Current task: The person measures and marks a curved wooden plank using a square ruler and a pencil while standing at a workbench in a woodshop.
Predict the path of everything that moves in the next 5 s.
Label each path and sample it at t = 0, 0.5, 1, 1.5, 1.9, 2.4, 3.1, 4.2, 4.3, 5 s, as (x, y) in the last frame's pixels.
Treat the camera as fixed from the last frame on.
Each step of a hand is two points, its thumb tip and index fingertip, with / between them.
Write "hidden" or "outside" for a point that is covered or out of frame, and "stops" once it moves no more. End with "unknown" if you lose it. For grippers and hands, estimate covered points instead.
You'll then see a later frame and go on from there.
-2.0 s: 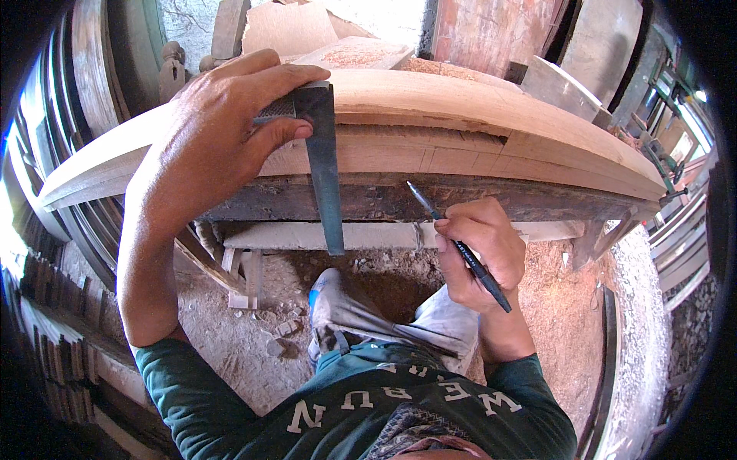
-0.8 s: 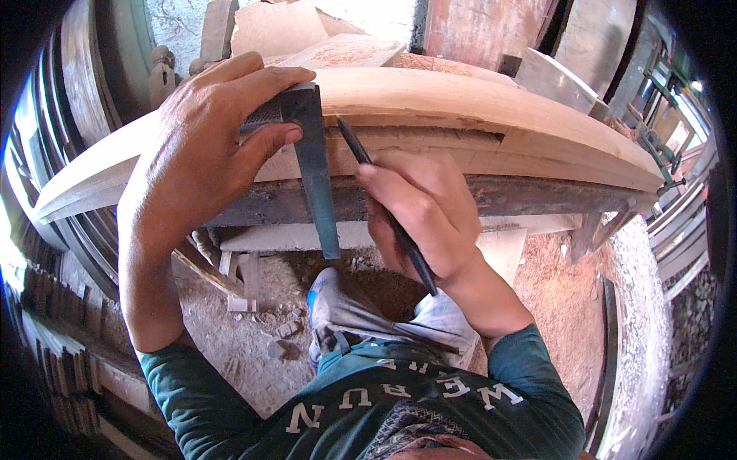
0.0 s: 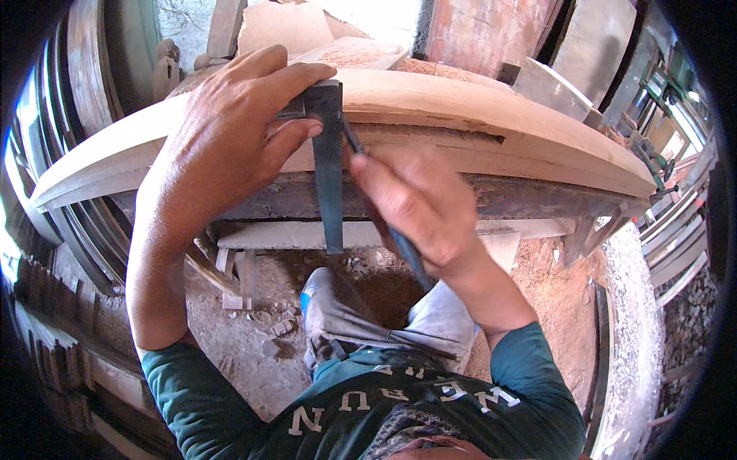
metal try square: (328, 143) (330, 141) (335, 141) (277, 140) (157, 130) (157, 318) (164, 310) hidden hidden hidden
black pen: (387, 209) (378, 230) (400, 253) (546, 125) (542, 124) hidden hidden hidden hidden hidden
curved wooden plank with mortise slots: (378, 97) (378, 97) (378, 97) (378, 97) (378, 97) (378, 97) (378, 97) (441, 162) (447, 171) (466, 179)
left hand: (304, 126)/(318, 69) (303, 125)/(320, 69) (311, 125)/(326, 65) (246, 137)/(237, 92) (112, 121)/(105, 130) (128, 311)/(134, 335) (147, 265)/(158, 279) (156, 185)/(163, 227) (152, 193)/(160, 242) (151, 175)/(160, 225)
right hand: (373, 202)/(357, 166) (366, 233)/(362, 208) (392, 253)/(385, 227) (528, 118)/(532, 111) (534, 132)/(531, 110) unknown

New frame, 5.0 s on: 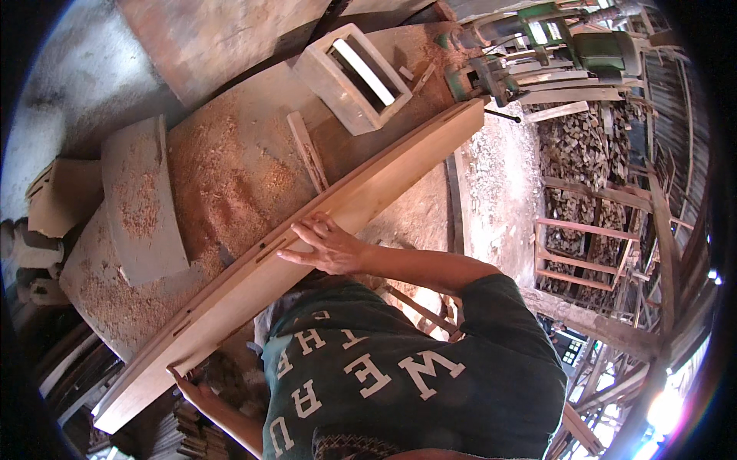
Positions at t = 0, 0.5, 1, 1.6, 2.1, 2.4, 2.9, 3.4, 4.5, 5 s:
metal try square: hidden hidden hidden (153, 373) (177, 396) (168, 382) (164, 409) (162, 447) (456, 293) (340, 244)
curved wooden plank with mortise slots: (267, 271) (257, 282) (251, 286) (212, 313) (224, 307) (230, 305) (251, 332) (282, 368) (538, 304) (541, 386)
left hand: (166, 366)/(176, 359) (168, 367)/(180, 361) (170, 365)/(183, 361) (176, 369)/(172, 375) (160, 380)/(174, 380) (139, 367)/(156, 367) (153, 393)/(155, 382) outside/(159, 449) (470, 294)/(472, 265) (344, 276)/(337, 258)
right hand: (307, 258)/(280, 255) (312, 254)/(282, 249) (319, 257)/(284, 245) (338, 251)/(297, 215) (313, 244)/(292, 211) (316, 247)/(297, 213) (329, 273)/(322, 261) (325, 284)/(326, 273) (518, 294)/(526, 284) (522, 375)/(522, 363)

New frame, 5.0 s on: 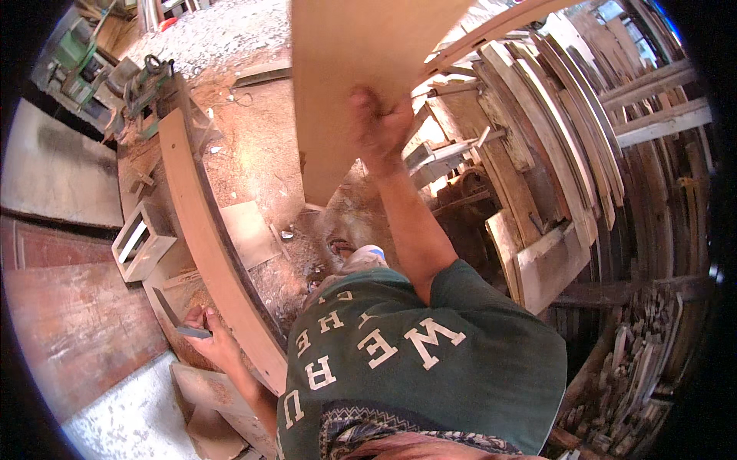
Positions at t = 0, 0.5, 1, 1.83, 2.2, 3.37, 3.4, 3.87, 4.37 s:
metal try square: (174, 320) (206, 275) (254, 232) (274, 188) (310, 154) (188, 308) (186, 306) (145, 200) (127, 183)
curved wooden plank with mortise slots: (351, 58) (464, 56) (504, 5) (508, 45) (447, 37) hidden hidden hidden hidden
curved wooden plank with dark knots: (211, 253) (211, 253) (211, 253) (211, 253) (211, 253) (260, 308) (259, 306) (263, 298) (258, 298)
left hand: (208, 310)/(197, 312) (238, 264)/(225, 270) (286, 235)/(274, 235) (300, 189)/(293, 191) (316, 141)/(304, 132) (311, 389)/(314, 375) (311, 388)/(313, 375) (317, 389)/(319, 376) (315, 391)/(314, 381)
right hand: (355, 91)/(369, 71) (516, 23)/(514, 21) (504, 5)/(512, 20) (511, 47)/(527, 63) (359, 131)/(332, 115) (200, 287)/(197, 287) (198, 285)/(195, 285) (163, 186)/(156, 184) (137, 210)/(130, 207)

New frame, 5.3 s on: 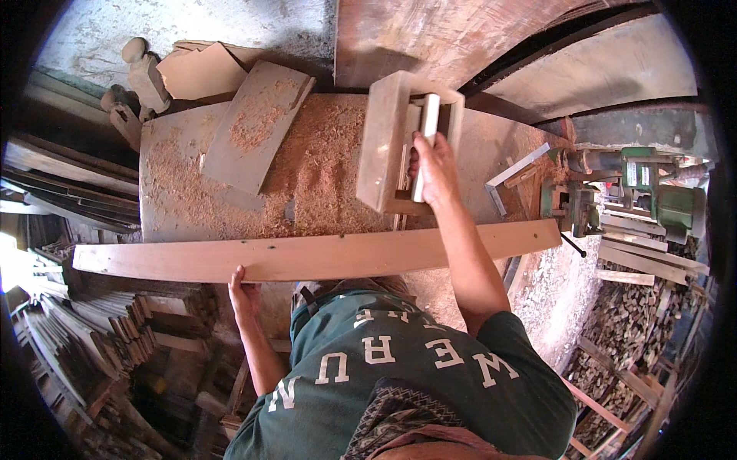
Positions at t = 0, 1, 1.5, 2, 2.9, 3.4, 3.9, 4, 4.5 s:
curved wooden plank with dark knots: (322, 256) (296, 290) (284, 288) (282, 284) (283, 288) (303, 282) (330, 265) (330, 257) (325, 208)
wooden toolbox with white handle: (412, 144) (327, 186) (333, 182) (334, 181) (324, 180) (317, 180) stops
left hand: (238, 268)/(239, 263) (254, 301)/(247, 294) (258, 296)/(251, 290) (260, 292)/(251, 286) (263, 295)/(256, 290) (260, 291)/(257, 283) (253, 277)/(253, 269) (246, 269)/(246, 261) (209, 212)/(217, 215)
right hand: (413, 135)/(416, 140) (326, 173)/(329, 177) (334, 166)/(340, 173) (336, 178)/(351, 169) (349, 179)/(366, 177) (359, 236)/(368, 204) (429, 283)/(416, 252) (431, 276)/(416, 248) (403, 237)/(386, 210)

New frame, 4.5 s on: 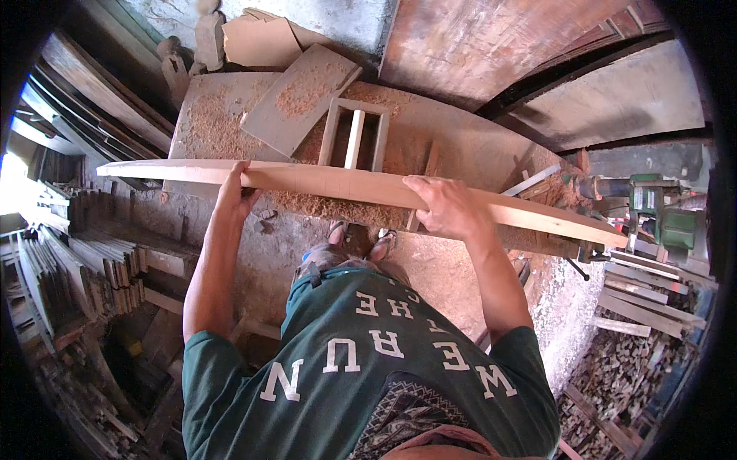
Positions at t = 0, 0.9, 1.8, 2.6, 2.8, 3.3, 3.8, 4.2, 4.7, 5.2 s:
curved wooden plank with dark knots: (351, 184) (360, 171) (365, 161) stops
wooden marking gauge: hidden hidden hidden hidden hidden (551, 233) (486, 271) (498, 294) (562, 283) (330, 183)
left hand: (244, 159)/(248, 167) (244, 166)/(251, 175) (288, 264)/(287, 269) (301, 294)/(299, 295) (304, 293)/(301, 293) (314, 280)/(307, 280) (415, 265)/(411, 251) (412, 271)/(409, 243) (405, 252)/(409, 255) (301, 170)/(306, 162)
right hand: (423, 208)/(413, 181) (446, 199)/(450, 172) (499, 202)/(512, 192) (536, 190)/(545, 190) (540, 195)/(550, 196) (561, 214)/(551, 222) (490, 267)/(478, 272) (511, 271)/(480, 276) (581, 243)/(527, 264) (492, 151)/(397, 156)

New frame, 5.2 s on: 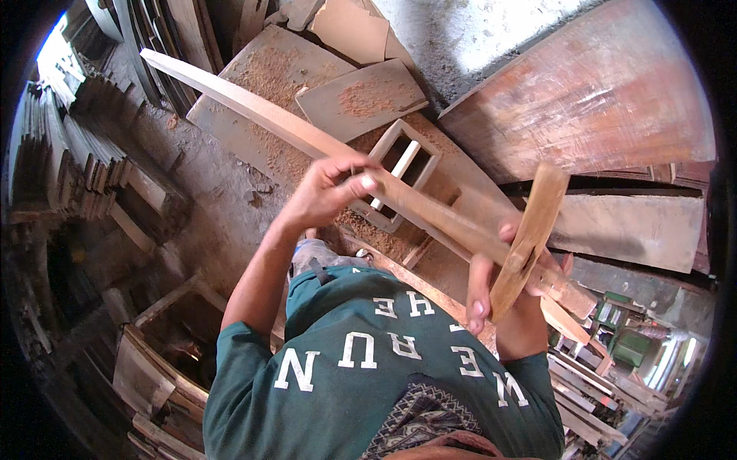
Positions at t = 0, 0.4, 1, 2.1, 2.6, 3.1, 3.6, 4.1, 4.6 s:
curved wooden plank with dark knots: (334, 152) (351, 168) (346, 165) (345, 165) (338, 164) (338, 170) (339, 170) (356, 182) (371, 199)
wooden marking gauge: (526, 247) (394, 149) (405, 176) (395, 170) (345, 139) (346, 139) (345, 138) (308, 108) (619, 320)
left hand: (368, 177)/(372, 171) (242, 110)/(243, 123) (255, 93)/(253, 106) (256, 93)/(254, 102) (256, 92)/(252, 103) (252, 95)/(255, 100) (253, 94)/(256, 98) (255, 89)/(259, 94) (225, 169)/(227, 175)
right hand: (556, 248)/(499, 222) (403, 167)/(406, 146) (389, 210)/(405, 170) (376, 203)/(398, 168) (336, 176)/(361, 142) (340, 183)/(364, 149) (340, 181)/(363, 143) (295, 145)/(320, 114) (593, 315)/(617, 319)

